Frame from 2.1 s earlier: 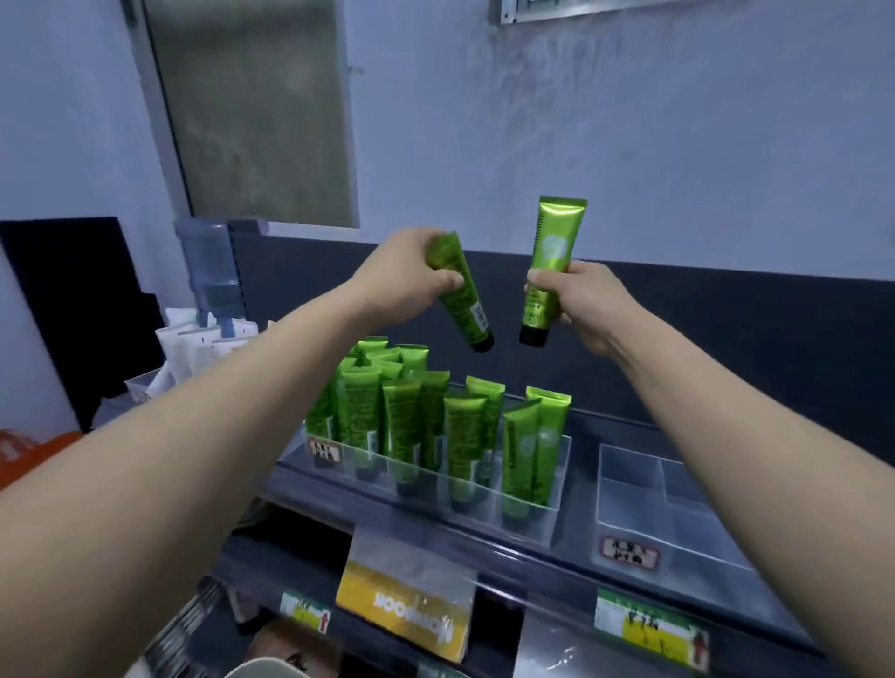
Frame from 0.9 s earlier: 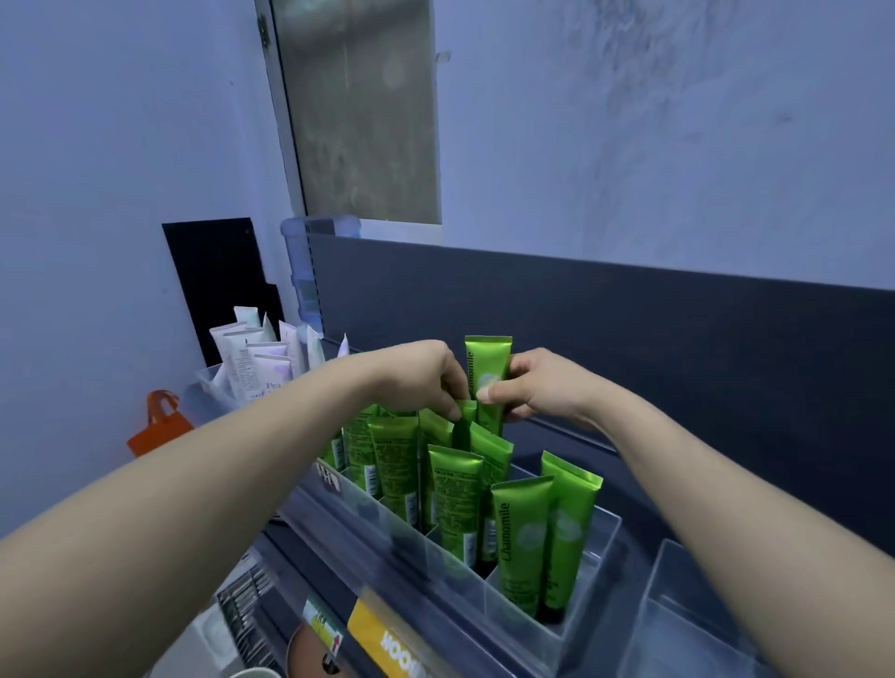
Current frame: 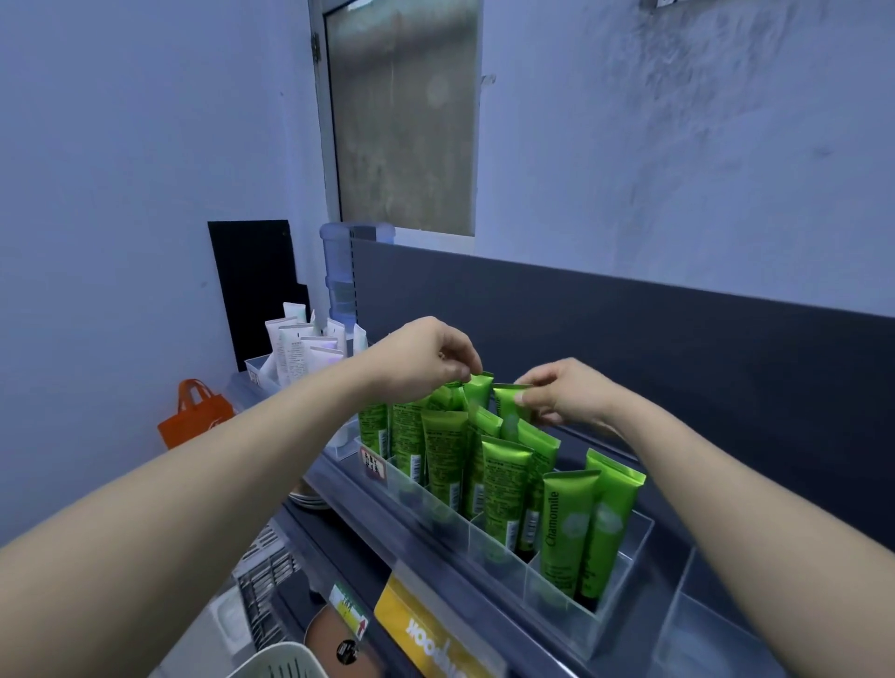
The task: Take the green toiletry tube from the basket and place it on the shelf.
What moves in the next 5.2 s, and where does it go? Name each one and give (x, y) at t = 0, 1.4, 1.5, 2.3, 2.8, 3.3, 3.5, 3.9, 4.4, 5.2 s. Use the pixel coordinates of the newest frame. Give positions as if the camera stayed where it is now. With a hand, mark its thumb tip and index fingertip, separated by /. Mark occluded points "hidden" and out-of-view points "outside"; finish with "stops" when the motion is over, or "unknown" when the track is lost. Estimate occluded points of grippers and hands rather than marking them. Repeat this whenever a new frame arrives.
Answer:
green tube with black cap: hidden outside outside outside outside (518, 416) (587, 371) (583, 397) (564, 443) (548, 431)
green tube with black cap: hidden outside outside outside (302, 496) (717, 324) (743, 336) (676, 376) (608, 402) (580, 440)
left hand: (468, 365)/(481, 372) outside outside outside outside/(278, 677) (491, 399)/(495, 367) (550, 356)/(567, 327) (571, 389)/(576, 354) (553, 441)/(563, 422) (511, 361)/(540, 367)
right hand: (516, 402)/(516, 403) outside outside outside (302, 530)/(316, 518) (686, 319)/(703, 300) (716, 326)/(729, 315) (663, 352)/(659, 355) (593, 393)/(590, 396) (585, 347)/(566, 346)

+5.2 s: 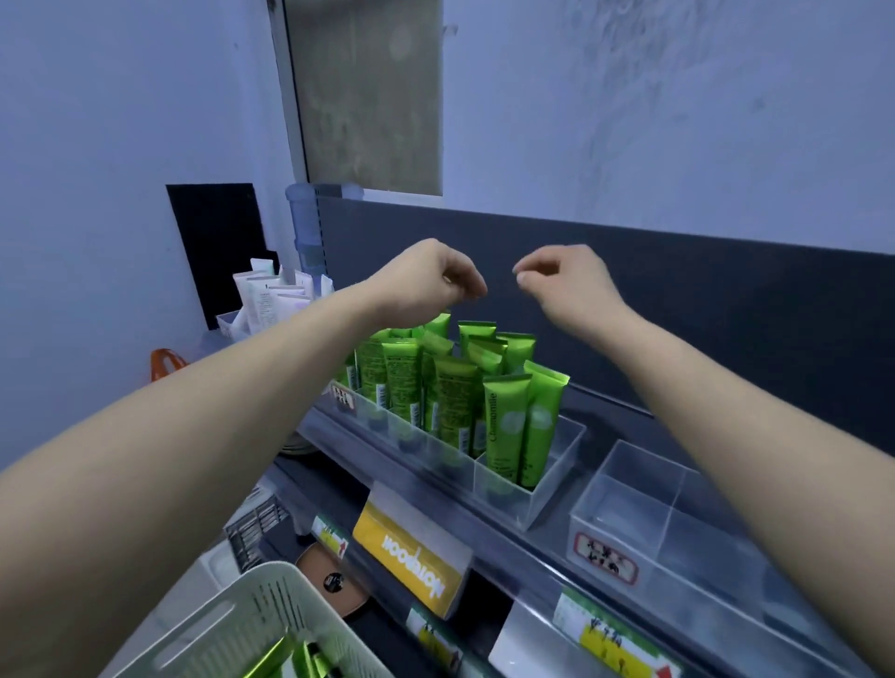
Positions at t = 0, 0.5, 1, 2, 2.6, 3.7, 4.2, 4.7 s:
green tube with black cap: hidden hidden hidden outside (304, 524) (575, 305) (562, 357) (530, 361)
green tube with black cap: hidden outside outside (298, 639) (317, 335) (659, 300) (591, 342) (556, 362)
left hand: (457, 287)/(483, 292) (239, 504)/(262, 503) outside outside (280, 565)/(286, 547) (590, 301)/(588, 280) (562, 364)/(556, 357) (526, 342)/(545, 343)
right hand: (523, 275)/(508, 276) (275, 517)/(267, 512) outside outside/(295, 645) (278, 376)/(295, 364) (636, 290)/(650, 284) (580, 326)/(584, 328) (559, 378)/(556, 384)

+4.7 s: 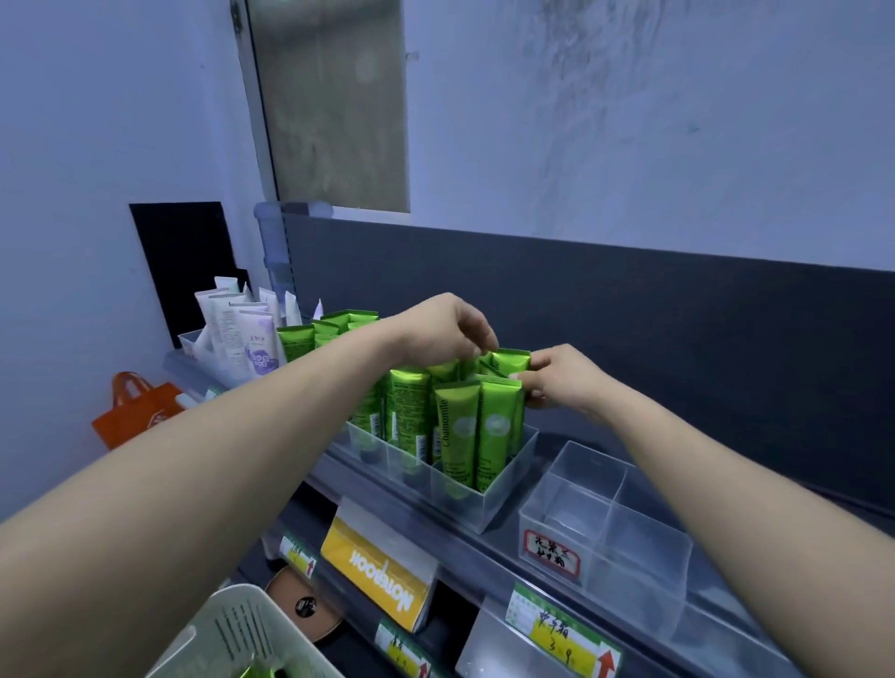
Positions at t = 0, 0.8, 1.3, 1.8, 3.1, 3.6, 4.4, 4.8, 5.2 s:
green tube with black cap: outside outside outside outside (343, 578) (555, 431) (552, 476) stops
green tube with black cap: hidden hidden hidden outside (379, 468) (659, 393) (577, 410) stops
left hand: (475, 350)/(493, 350) (253, 496)/(277, 491) outside outside (308, 557)/(312, 552) (543, 418)/(554, 390) (532, 437)/(551, 417) (462, 407)/(477, 400) (251, 579)/(262, 571)
right hand: (511, 383)/(509, 389) (274, 490)/(263, 482) outside outside (369, 460)/(370, 462) (643, 372)/(651, 363) (575, 429)/(568, 436) (513, 323)/(500, 312) (277, 562)/(271, 550)

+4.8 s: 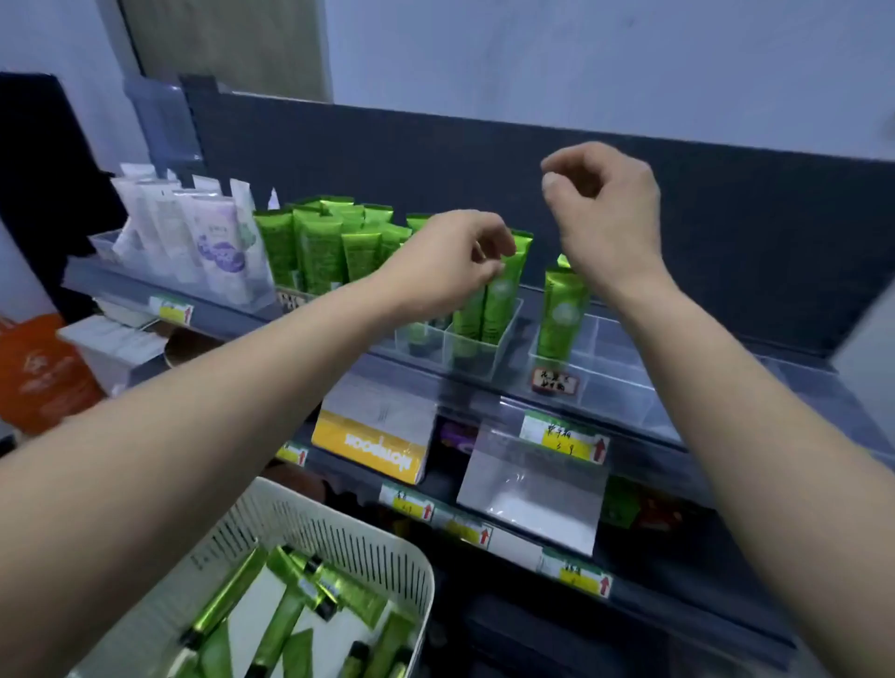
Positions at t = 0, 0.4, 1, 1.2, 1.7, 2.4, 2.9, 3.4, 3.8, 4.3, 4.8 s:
green tube with black cap: (277, 632) (277, 632) (277, 632) (272, 634) (263, 635) (241, 522) (487, 302) (665, 169) (613, 238) (597, 271) (592, 256)
green tube with black cap: (299, 580) (299, 580) (299, 580) (291, 573) (293, 571) (284, 468) (595, 217) (775, 194) (695, 218) (621, 254) (610, 268)
left hand: (498, 259)/(509, 253) (283, 451)/(290, 444) (257, 618)/(260, 612) (273, 623)/(267, 616) (274, 646)/(264, 633) (252, 546)/(254, 516) (514, 345)/(509, 315) (680, 188)/(669, 161) (611, 240)/(610, 224) (573, 251)/(580, 254) (532, 210)/(561, 210)
right hand: (554, 172)/(537, 165) (314, 428)/(302, 421) (306, 598)/(312, 598) (304, 599)/(305, 590) (313, 598)/(307, 568) (286, 497)/(291, 465) (562, 246)/(593, 233) (742, 194)/(750, 195) (663, 216)/(667, 212) (592, 260)/(591, 261) (627, 174)/(610, 160)

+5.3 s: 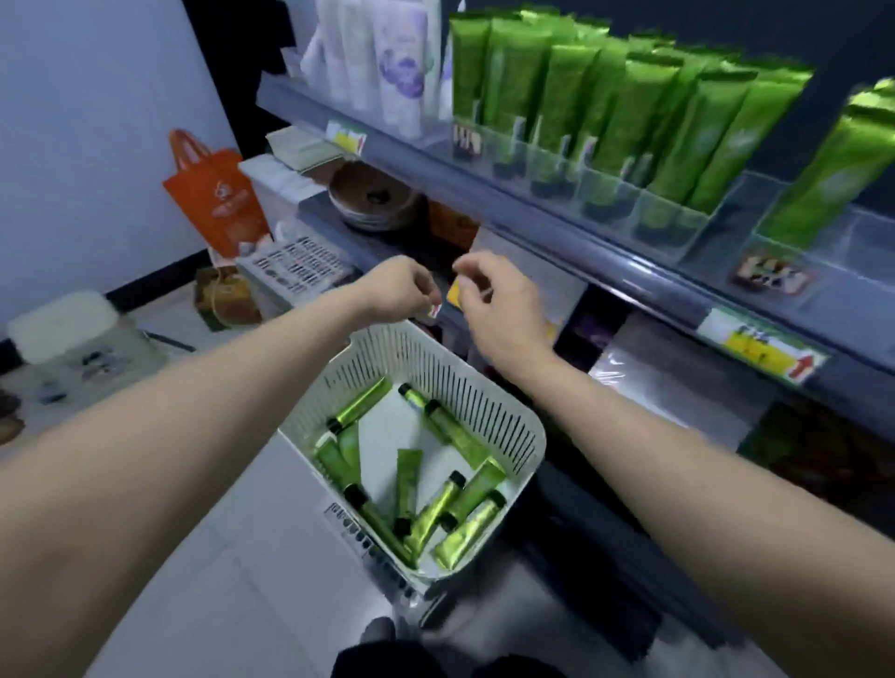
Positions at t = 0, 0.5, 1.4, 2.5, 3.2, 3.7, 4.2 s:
green tube with black cap: (407, 489) (403, 488) (414, 461) outside outside outside outside
green tube with black cap: (434, 513) (425, 511) (436, 474) outside outside outside outside
left hand: (423, 306)/(432, 309) (402, 445)/(403, 441) (416, 441)/(413, 439) outside outside outside (636, 191)/(647, 189)
right hand: (465, 280)/(453, 269) (438, 471)/(445, 468) (430, 448)/(433, 454) outside outside outside (723, 98)/(705, 103)

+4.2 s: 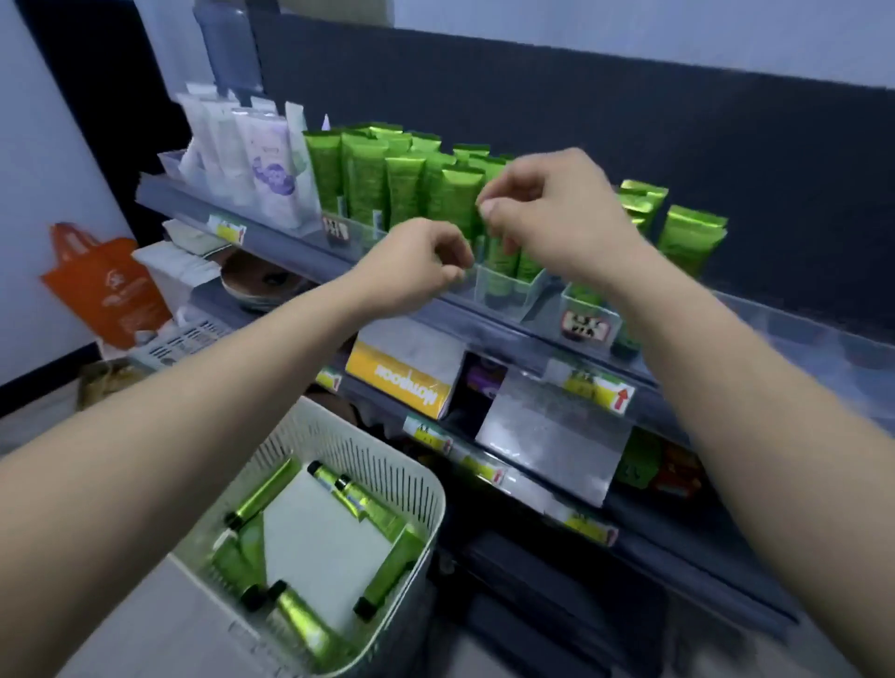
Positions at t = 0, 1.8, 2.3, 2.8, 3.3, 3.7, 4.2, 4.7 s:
green tube with black cap: (236, 570) (235, 584) (290, 506) (463, 383) (848, 122) (788, 174) (722, 230) (720, 213)
green tube with black cap: (308, 625) (330, 531) (351, 450) (608, 226) outside (845, 163) (742, 230) (735, 209)
left hand: (458, 270)/(467, 267) (236, 569)/(235, 571) (279, 513)/(289, 500) (469, 370)/(483, 356) (814, 129)/(806, 106) (754, 162)/(757, 152) (686, 206)/(703, 221) (684, 145)/(713, 164)
right hand: (488, 204)/(474, 209) (329, 544)/(337, 531) (360, 457)/(365, 442) (637, 232)/(647, 209) outside (843, 135)/(864, 131) (734, 198)/(728, 201) (781, 118)/(740, 113)

